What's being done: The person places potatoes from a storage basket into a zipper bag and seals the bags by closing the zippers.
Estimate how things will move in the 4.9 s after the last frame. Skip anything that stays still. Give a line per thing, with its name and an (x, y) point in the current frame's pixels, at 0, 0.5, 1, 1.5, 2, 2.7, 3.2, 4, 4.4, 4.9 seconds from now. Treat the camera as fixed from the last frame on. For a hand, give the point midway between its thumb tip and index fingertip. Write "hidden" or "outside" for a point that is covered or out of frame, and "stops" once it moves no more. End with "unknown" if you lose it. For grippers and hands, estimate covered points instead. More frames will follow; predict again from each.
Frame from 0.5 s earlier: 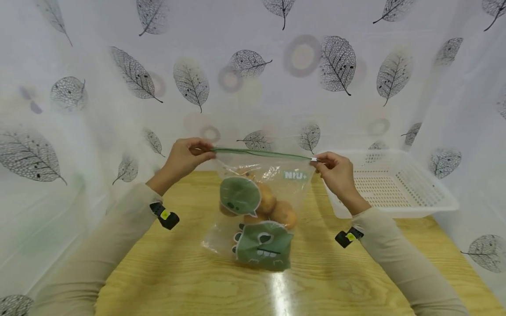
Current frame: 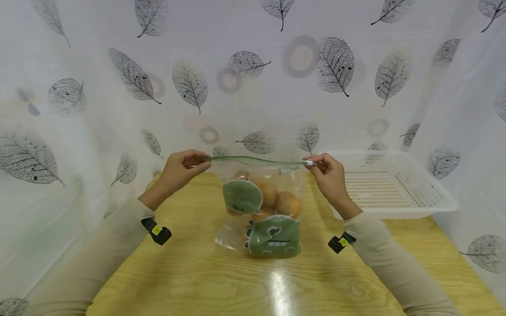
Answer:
clear zipper bag of potatoes with green dinosaur print: (260, 208) (261, 214) (264, 217) (256, 215) (256, 218) (255, 220) (255, 220) (255, 222) (255, 223) (258, 227)
left hand: (208, 160) (210, 168) (219, 173) (214, 168) (215, 170) (208, 173) (207, 172) (205, 176) (204, 177) (254, 196)
right hand: (307, 163) (300, 172) (307, 175) (320, 178) (308, 172) (300, 174) (300, 181) (301, 175) (299, 173) (294, 174)

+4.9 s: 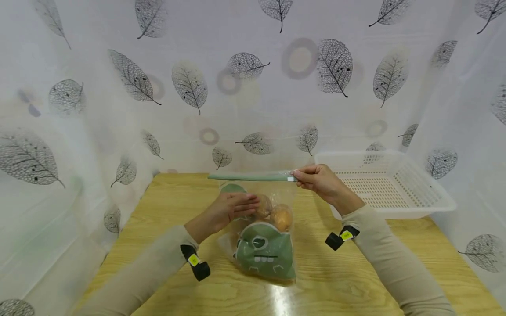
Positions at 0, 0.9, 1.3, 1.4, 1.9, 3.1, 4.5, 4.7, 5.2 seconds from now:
left hand: (253, 196) (289, 185) (291, 183) (291, 183) (281, 181) (219, 172) (212, 166) stops
right hand: (294, 174) (295, 176) (295, 176) (295, 176) (296, 176) (310, 174) (306, 178) (295, 196) (277, 213)

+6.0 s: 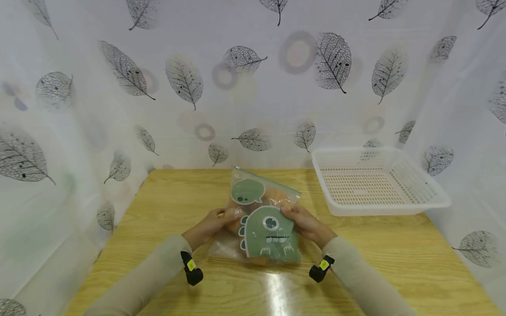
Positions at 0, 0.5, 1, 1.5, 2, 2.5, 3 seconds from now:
left hand: (232, 213) (238, 210) (249, 220) (247, 223) (237, 213) (249, 218) unknown
right hand: (279, 212) (274, 211) (258, 220) (262, 219) (270, 222) (285, 199) unknown

